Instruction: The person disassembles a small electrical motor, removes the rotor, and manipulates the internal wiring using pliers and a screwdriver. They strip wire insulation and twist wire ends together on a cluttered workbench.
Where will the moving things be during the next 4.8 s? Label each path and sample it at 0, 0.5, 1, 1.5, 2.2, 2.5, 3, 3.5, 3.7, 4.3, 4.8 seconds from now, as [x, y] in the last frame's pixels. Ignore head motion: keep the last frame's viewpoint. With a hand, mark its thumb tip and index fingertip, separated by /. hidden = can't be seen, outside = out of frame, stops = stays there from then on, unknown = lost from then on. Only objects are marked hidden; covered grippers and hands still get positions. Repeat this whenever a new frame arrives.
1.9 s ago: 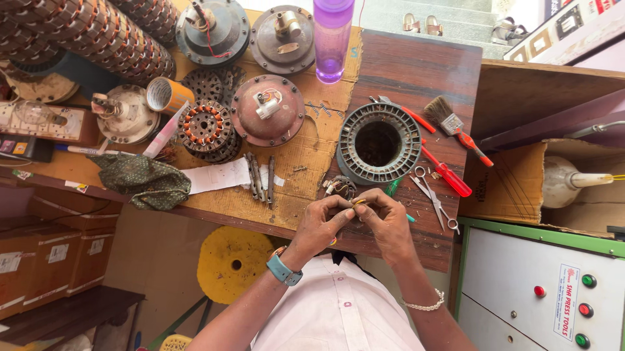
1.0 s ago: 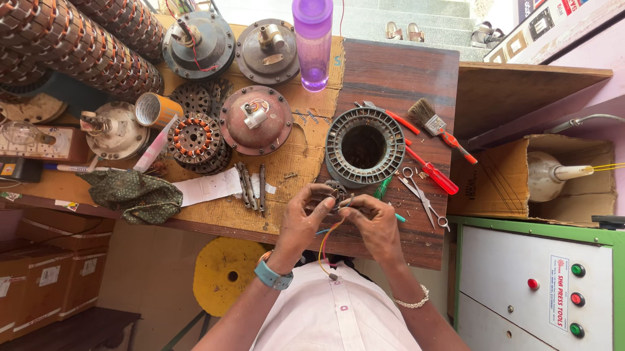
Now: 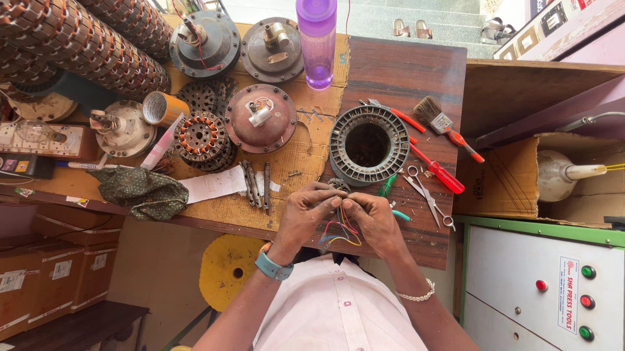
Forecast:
red wire: [346, 229] [320, 189] [317, 186] [306, 196] [327, 195] [337, 195] [329, 211] [328, 190] [328, 199] [345, 203] [309, 198]
yellow wire: [348, 239] [327, 196] [327, 191] [310, 196] [283, 193] [333, 199] [330, 196] [330, 182] [335, 188] [349, 200] [308, 185]
blue wire: [334, 224] [337, 212] [339, 199] [316, 199] [290, 199] [331, 201] [328, 205] [327, 187] [326, 195] [320, 191] [315, 188]
left hand: [338, 200]/[344, 193] [303, 172]/[304, 165] [275, 158]/[277, 155] [254, 169]/[256, 166] [329, 212]/[335, 200] [295, 207]/[294, 225] [324, 202]/[333, 217] [320, 197]/[330, 201] [324, 202]/[330, 209] [336, 205]/[336, 202] [263, 214]/[262, 202]
right hand: [344, 203]/[336, 208] [344, 211]/[332, 210] [382, 224]/[376, 238] [362, 227]/[360, 229] [345, 210]/[341, 202] [374, 187]/[373, 178] [340, 193]/[334, 186] [329, 196]/[333, 179] [334, 205]/[338, 178] [364, 194]/[354, 187] [362, 190]/[359, 187]

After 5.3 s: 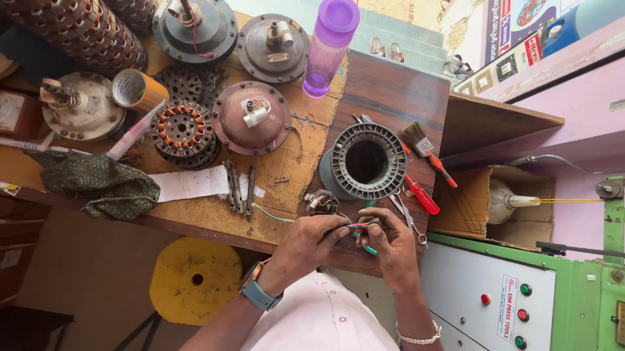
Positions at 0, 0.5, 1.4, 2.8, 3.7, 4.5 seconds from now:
red wire: [355, 226] hidden hidden [288, 240] hidden hidden
yellow wire: [271, 215] [274, 220] [278, 229] [287, 208] [288, 210] [287, 232]
blue wire: [273, 217] [275, 217] [279, 217] [293, 202] [291, 208] hidden
left hand: [346, 231]/[348, 222] [354, 232]/[356, 226] [358, 228]/[356, 219] [361, 234]/[357, 228] [358, 229]/[357, 224] [369, 233]/[368, 215]
right hand: [370, 228]/[359, 216] [368, 227]/[362, 220] [365, 229]/[366, 219] [367, 231]/[375, 206] [375, 230]/[367, 221] [378, 226]/[378, 222]

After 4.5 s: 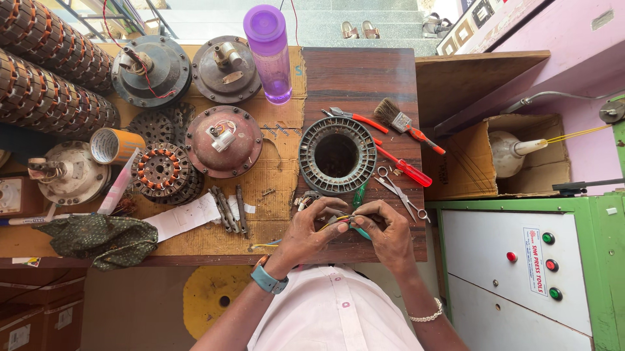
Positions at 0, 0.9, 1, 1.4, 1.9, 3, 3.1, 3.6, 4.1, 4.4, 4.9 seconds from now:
red wire: hidden hidden hidden hidden hidden hidden [321, 264] [401, 256] hidden hidden hidden
yellow wire: [269, 246] [273, 243] [271, 235] [272, 247] [272, 230] [318, 219] [322, 222] [340, 237] [359, 252] hidden hidden
blue wire: hidden hidden [278, 231] [278, 238] hidden hidden hidden hidden [380, 206] [376, 220] [369, 244]
left hand: [346, 227]/[344, 209] [342, 210]/[340, 213] [342, 211]/[342, 212] [343, 212]/[344, 210] [341, 215]/[339, 214] [337, 220]/[336, 222] [332, 215]/[338, 221] [352, 200]/[350, 198] [372, 214]/[373, 203] [375, 221]/[377, 208] [383, 228]/[385, 213]
right hand: [357, 218]/[358, 213] [350, 218]/[351, 207] [346, 218]/[346, 206] [353, 216]/[355, 204] [348, 216]/[348, 207] [339, 230]/[333, 214] [343, 221]/[339, 212] [387, 202]/[379, 196] [382, 212]/[379, 209] [380, 219]/[378, 220] [382, 222]/[381, 219]

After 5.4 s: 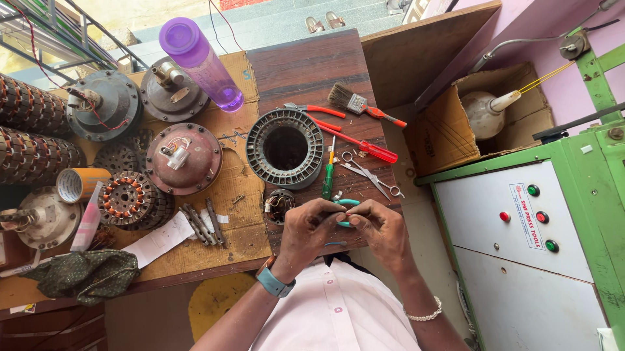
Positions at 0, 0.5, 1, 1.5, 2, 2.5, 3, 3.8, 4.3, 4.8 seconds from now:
red wire: hidden [366, 257] [346, 243] [147, 197] [206, 253] hidden hidden hidden hidden hidden
blue wire: [335, 244] [326, 241] [316, 239] [316, 239] [314, 225] [309, 223] [319, 209] [326, 210] [489, 192] [377, 200]
left hand: [343, 216]/[342, 208] [348, 250]/[343, 247] [302, 241]/[298, 239] [109, 241]/[113, 247] [158, 258]/[159, 256] [280, 240]/[277, 221] [341, 228]/[338, 228] [343, 233]/[338, 227] [276, 216]/[278, 211] [382, 232]/[388, 241]
right hand: [349, 217]/[350, 213] [378, 264]/[381, 262] [391, 245]/[389, 250] [432, 214]/[424, 207] [343, 237]/[344, 230] [347, 233]/[348, 223] [353, 229]/[356, 221] [369, 216]/[373, 216] [596, 199]/[575, 196] [488, 163]/[480, 164]

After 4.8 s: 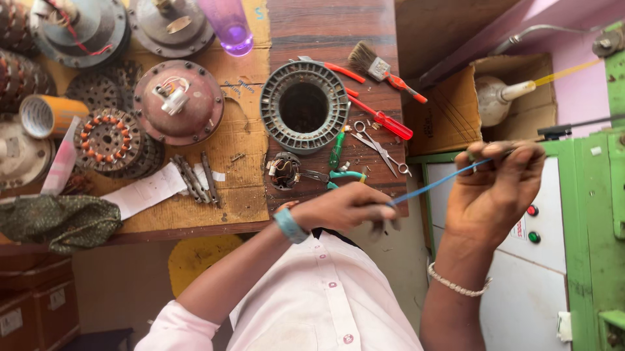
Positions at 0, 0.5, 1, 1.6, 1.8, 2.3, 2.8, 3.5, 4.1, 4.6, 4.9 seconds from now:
red wire: hidden [323, 246] [333, 235] [344, 222] [328, 206] [317, 227] [306, 249] [370, 200] hidden hidden hidden
yellow wire: hidden hidden hidden [365, 207] [325, 181] [326, 165] [452, 179] [396, 189] [371, 200] [346, 211] [367, 186]
blue wire: [437, 182] [426, 191] [478, 180] [394, 232] [401, 200] [410, 185] [417, 175] hidden hidden hidden hidden
left hand: [393, 213]/[395, 223] [347, 197]/[374, 190] [293, 184]/[311, 159] [303, 152]/[303, 114] [302, 150]/[305, 120] [305, 145]/[309, 124] [324, 202]/[330, 217] [331, 145]/[348, 141] [341, 171]/[345, 154] [348, 170]/[357, 158] [372, 199]/[368, 129]
right hand: [524, 154]/[511, 154] [541, 156]/[528, 155] [597, 158]/[597, 155] [451, 161]/[458, 138] [408, 162]/[410, 150] [348, 151]/[349, 152] [543, 163]/[529, 160] [513, 173]/[503, 169] [349, 182]/[354, 169] [364, 176]/[365, 164] [378, 173]/[370, 172]

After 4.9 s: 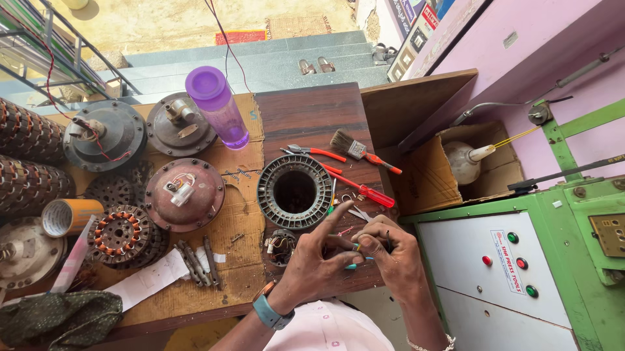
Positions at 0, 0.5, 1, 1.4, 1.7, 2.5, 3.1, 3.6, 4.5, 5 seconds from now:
red wire: hidden hidden hidden [324, 280] [348, 246] [383, 227] [333, 231] [352, 272] [325, 258] [313, 251]
yellow wire: [357, 248] [511, 217] [432, 244] [464, 220] [344, 256] [327, 278] [335, 262] [341, 265] hidden hidden
blue wire: hidden [481, 234] [412, 264] [446, 271] [353, 284] [322, 262] [381, 243] hidden hidden hidden
left hand: [362, 259]/[352, 200] [329, 243]/[328, 212] [370, 272]/[362, 273] [268, 224]/[285, 205] [291, 213]/[295, 190] [316, 253]/[321, 246] [277, 233]/[275, 222] [327, 263]/[326, 254] [298, 241]/[297, 225] [305, 255]/[314, 244]
right hand: [365, 235]/[359, 234] [593, 243]/[568, 241] [519, 230]/[500, 227] [550, 245]/[528, 246] [365, 233]/[363, 243] [322, 253]/[328, 252] [442, 233]/[432, 223] [368, 250]/[369, 238] [310, 255]/[311, 248] [321, 259]/[319, 253]

